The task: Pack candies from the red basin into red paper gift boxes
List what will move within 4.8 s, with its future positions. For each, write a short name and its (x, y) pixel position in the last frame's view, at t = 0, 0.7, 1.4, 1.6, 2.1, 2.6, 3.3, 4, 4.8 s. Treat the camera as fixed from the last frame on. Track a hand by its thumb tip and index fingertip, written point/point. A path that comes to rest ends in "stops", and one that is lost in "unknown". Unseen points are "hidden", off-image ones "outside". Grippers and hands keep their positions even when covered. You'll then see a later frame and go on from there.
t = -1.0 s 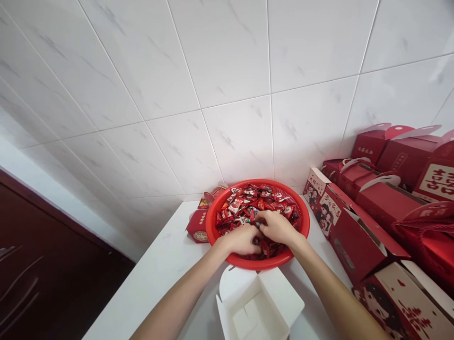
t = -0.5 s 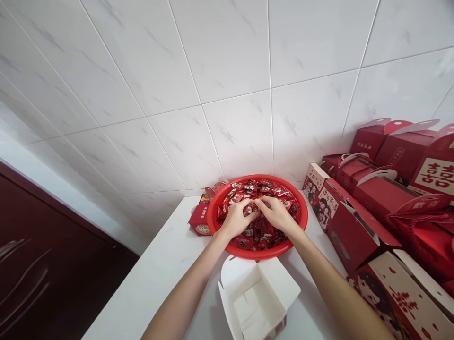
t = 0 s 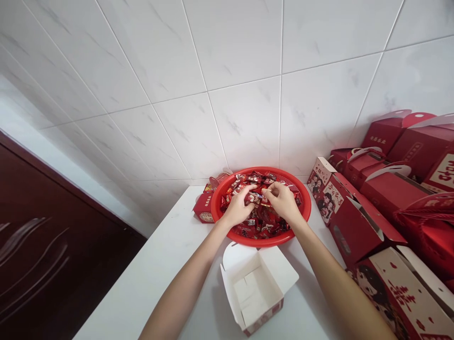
handful of red wrapped candies: (258, 198) (263, 204) (281, 200) (280, 201) (279, 201) (279, 201) (279, 201) (277, 197) (275, 200)
left hand: (251, 204)/(259, 186) (254, 196)/(258, 193) (254, 219)/(259, 221) (256, 225)/(260, 222) (256, 233)/(254, 231) (251, 234)/(253, 232) (256, 220)/(258, 210) (252, 200)/(257, 192) (250, 192)/(253, 185)
right hand: (263, 189)/(270, 195) (255, 190)/(255, 193) (281, 189)/(287, 194) (279, 191)/(285, 193) (277, 195)/(286, 194) (277, 195)/(286, 194) (277, 195)/(285, 195) (276, 192)/(283, 192) (271, 193)/(277, 191)

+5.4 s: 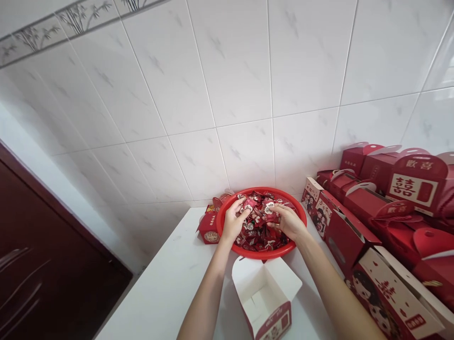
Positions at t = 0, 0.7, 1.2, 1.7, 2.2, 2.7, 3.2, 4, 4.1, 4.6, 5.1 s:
red candy packet with white print: (248, 207) (249, 209) (252, 211) (259, 211) hidden hidden hidden hidden hidden hidden hidden
orange-red wrapped candy: hidden hidden hidden hidden hidden hidden hidden (266, 225) (266, 222) (264, 211) hidden
left hand: (250, 209)/(247, 198) (253, 209)/(251, 200) (257, 211)/(255, 212) (256, 209)/(261, 210) (266, 249)/(266, 240) (263, 252)/(263, 258) (264, 254)/(264, 259) (266, 223)/(270, 220) (267, 220)/(269, 217) (260, 213)/(263, 207) (267, 235)/(270, 235)
right hand: (268, 207)/(272, 207) (267, 211)/(270, 211) (268, 211)/(271, 210) (268, 210)/(271, 210) (274, 201)/(280, 205) (275, 203)/(280, 202) (279, 208)/(282, 201) (275, 205)/(278, 203) (275, 205)/(278, 204) (274, 206)/(276, 205) (279, 203)/(281, 204)

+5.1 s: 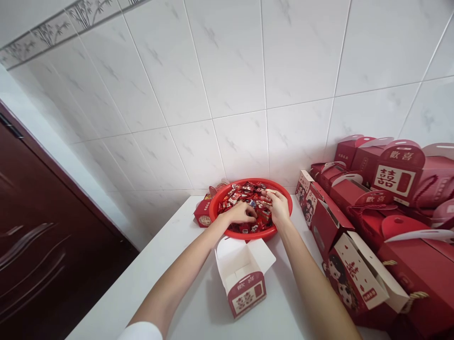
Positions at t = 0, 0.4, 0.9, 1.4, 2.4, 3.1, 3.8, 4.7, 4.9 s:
left hand: (253, 221)/(257, 221) (252, 228)/(251, 227) (250, 229)/(249, 229) (251, 230)/(249, 229) (252, 228)/(255, 225) (254, 210)/(253, 216) (243, 212)/(247, 202) (241, 212)/(247, 210) (244, 211)/(250, 210)

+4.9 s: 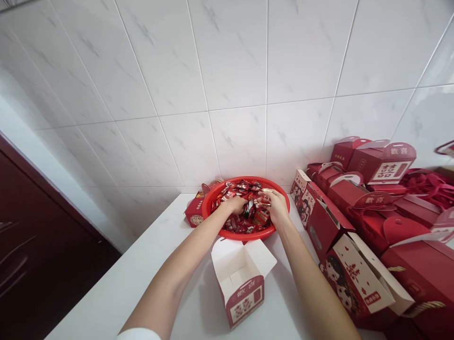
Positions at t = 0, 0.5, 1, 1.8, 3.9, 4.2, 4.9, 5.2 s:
left hand: (240, 210)/(246, 209) (242, 221)/(244, 215) (245, 212)/(244, 210) (241, 214)/(241, 213) unknown

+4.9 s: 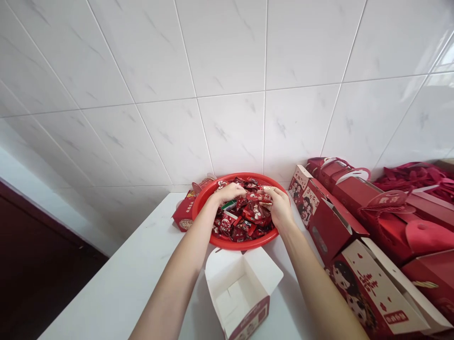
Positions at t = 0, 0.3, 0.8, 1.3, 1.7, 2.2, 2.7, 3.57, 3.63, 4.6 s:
left hand: (245, 194)/(241, 198) (243, 187)/(241, 192) (250, 187)/(248, 185) (250, 187)/(251, 182) (257, 186)/(254, 181) (263, 200)/(253, 205) (254, 197)/(255, 188) (247, 221)/(247, 216) (246, 222)/(248, 216) (245, 200)/(239, 209)
right hand: (262, 188)/(264, 189) (265, 187)/(265, 189) (262, 189)/(264, 190) (263, 189)/(263, 189) (262, 189)/(263, 191) (273, 187)/(272, 188) (274, 185)/(273, 187) (272, 186)/(273, 188) (272, 186)/(272, 188) (269, 186)/(267, 187)

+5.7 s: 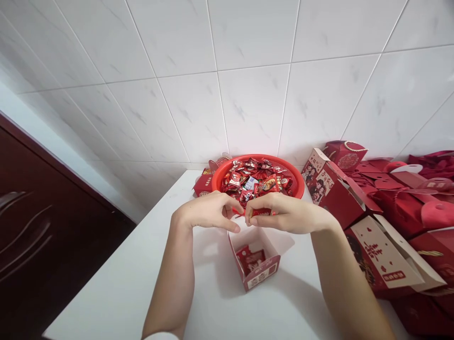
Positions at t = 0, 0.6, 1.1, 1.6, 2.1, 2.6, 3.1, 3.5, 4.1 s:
small red and white wrapped candy: hidden hidden (249, 192) (242, 189) (238, 183) (234, 176) (235, 176) (235, 176) (242, 176)
left hand: (241, 231)/(243, 222) (238, 200)/(241, 206) (238, 202)/(248, 199) (235, 194)/(244, 197) (232, 191)/(243, 185) (225, 182)/(235, 171) (230, 182)/(235, 171) (230, 184)/(234, 177) (241, 176)/(239, 169)
right hand: (251, 221)/(252, 234) (269, 183)/(265, 186) (258, 186)/(258, 189) (260, 185)/(259, 188) stops

